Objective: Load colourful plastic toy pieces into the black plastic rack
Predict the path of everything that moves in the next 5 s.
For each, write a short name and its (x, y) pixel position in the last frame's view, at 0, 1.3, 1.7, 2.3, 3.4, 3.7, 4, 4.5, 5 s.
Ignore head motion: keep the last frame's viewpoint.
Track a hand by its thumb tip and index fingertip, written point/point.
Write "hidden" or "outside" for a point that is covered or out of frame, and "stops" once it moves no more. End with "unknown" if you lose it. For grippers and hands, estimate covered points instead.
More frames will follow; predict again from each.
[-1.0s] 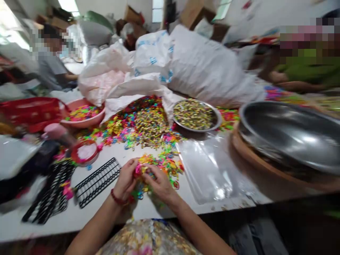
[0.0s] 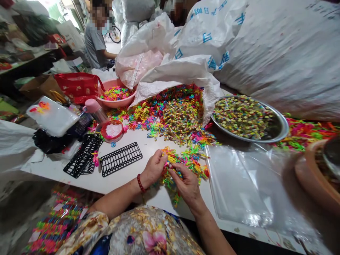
bunch of blue and green plastic toy pieces: hidden (158, 151) (166, 163) (168, 162) (171, 166) (171, 168) (171, 168) (171, 168) hidden
left hand: (168, 155)/(165, 161) (161, 148)/(162, 151) (168, 154)/(169, 158) (170, 153)/(167, 155) (174, 157)/(171, 159) (174, 158)/(171, 160) (174, 158)/(171, 160) (171, 158)/(170, 161) (147, 203)/(147, 172)
right hand: (170, 169)/(168, 166) (178, 162)/(175, 155) (174, 170)/(167, 159) (178, 164)/(174, 161) (176, 167)/(172, 167) (177, 167)/(174, 167) (176, 168)/(176, 165) (174, 172)/(170, 169) (207, 187)/(206, 181)

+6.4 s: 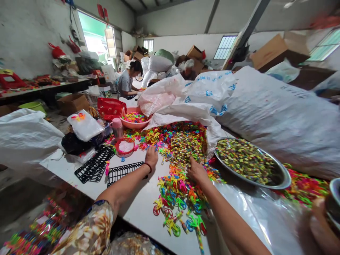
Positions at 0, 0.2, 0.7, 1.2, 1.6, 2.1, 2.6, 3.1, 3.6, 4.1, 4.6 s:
handful of small yellow-brown toy sticks: hidden hidden (190, 186) (178, 216) (171, 216) (176, 219) (175, 225) (174, 223) (170, 218) (171, 209) (172, 195)
bunch of orange and yellow plastic toy pieces: hidden hidden hidden hidden hidden hidden hidden (148, 162) (146, 162) (147, 173) (157, 198)
left hand: (157, 152)/(159, 149) (157, 147)/(156, 144) (158, 147)/(156, 145) (152, 143)/(151, 142) unknown
right hand: (191, 168)/(190, 159) (190, 165)/(194, 157) (179, 181)/(177, 177) (166, 209)/(168, 214) (159, 207)/(162, 212) (167, 206)/(164, 204) (164, 213)/(163, 205) (163, 213)/(162, 206) (161, 205)/(158, 205) (161, 199)/(162, 200) (162, 185)/(163, 186)

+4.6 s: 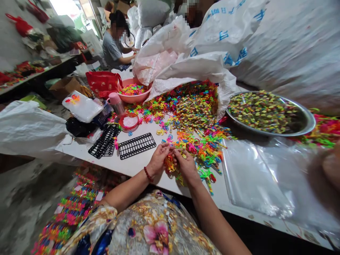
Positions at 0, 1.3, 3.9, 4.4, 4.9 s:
handful of small yellow-brown toy sticks: (183, 156) (178, 157) hidden (176, 167) (180, 165)
bunch of orange and yellow plastic toy pieces: (169, 161) (166, 153) (163, 160) (159, 158) (169, 162)
left hand: (171, 147)/(169, 145) (163, 149)/(165, 147) (163, 153)/(162, 156) (159, 150)/(158, 152) (166, 163)/(165, 164)

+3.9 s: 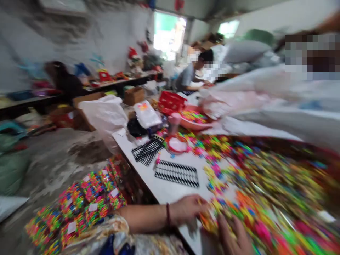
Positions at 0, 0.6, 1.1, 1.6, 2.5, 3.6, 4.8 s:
handful of small yellow-brown toy sticks: hidden (230, 243) (239, 246) (233, 238) (220, 238) hidden outside
bunch of orange and yellow plastic toy pieces: (209, 216) (208, 211) (220, 226) (218, 228) (206, 215) hidden hidden
left hand: (215, 208)/(209, 209) (213, 201)/(206, 201) (215, 224)/(210, 223) (225, 225)/(218, 221) (212, 202)/(205, 206) (217, 192)/(218, 199) (214, 178)/(216, 176)

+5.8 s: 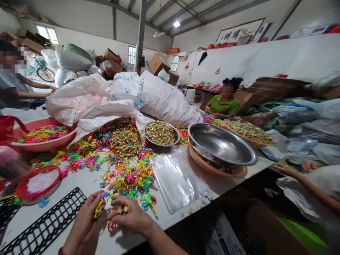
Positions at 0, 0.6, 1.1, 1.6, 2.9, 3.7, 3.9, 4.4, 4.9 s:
handful of small yellow-brown toy sticks: (123, 210) (121, 210) (122, 210) hidden hidden (129, 198) (126, 203) (125, 202) hidden
bunch of yellow and blue plastic toy pieces: (99, 206) (103, 210) (105, 208) (106, 211) hidden hidden hidden hidden hidden
left hand: (103, 195)/(102, 194) (100, 195)/(102, 202) (102, 195)/(103, 202) (104, 196)/(103, 205) (130, 223)/(135, 221) (104, 179)/(101, 181) (104, 177)/(101, 179) (96, 184)/(95, 181) (98, 185)/(96, 182)
right hand: (107, 221)/(110, 208) (108, 210)/(107, 205) (108, 207)/(107, 206) unknown

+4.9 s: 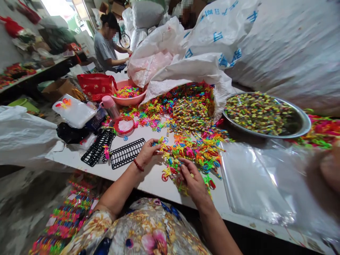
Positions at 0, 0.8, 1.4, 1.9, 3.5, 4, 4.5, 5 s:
blue plastic toy piece: hidden (154, 157) (158, 162) (160, 162) hidden hidden hidden hidden
pink plastic toy piece: hidden hidden hidden hidden hidden (148, 127) (162, 156) (167, 161)
left hand: (163, 146)/(160, 143) (163, 160)/(162, 156) (166, 166)/(164, 157) (162, 159)/(159, 153) (162, 130)/(158, 126) (154, 125)/(152, 127) (162, 155)/(160, 154) (165, 157)/(164, 157)

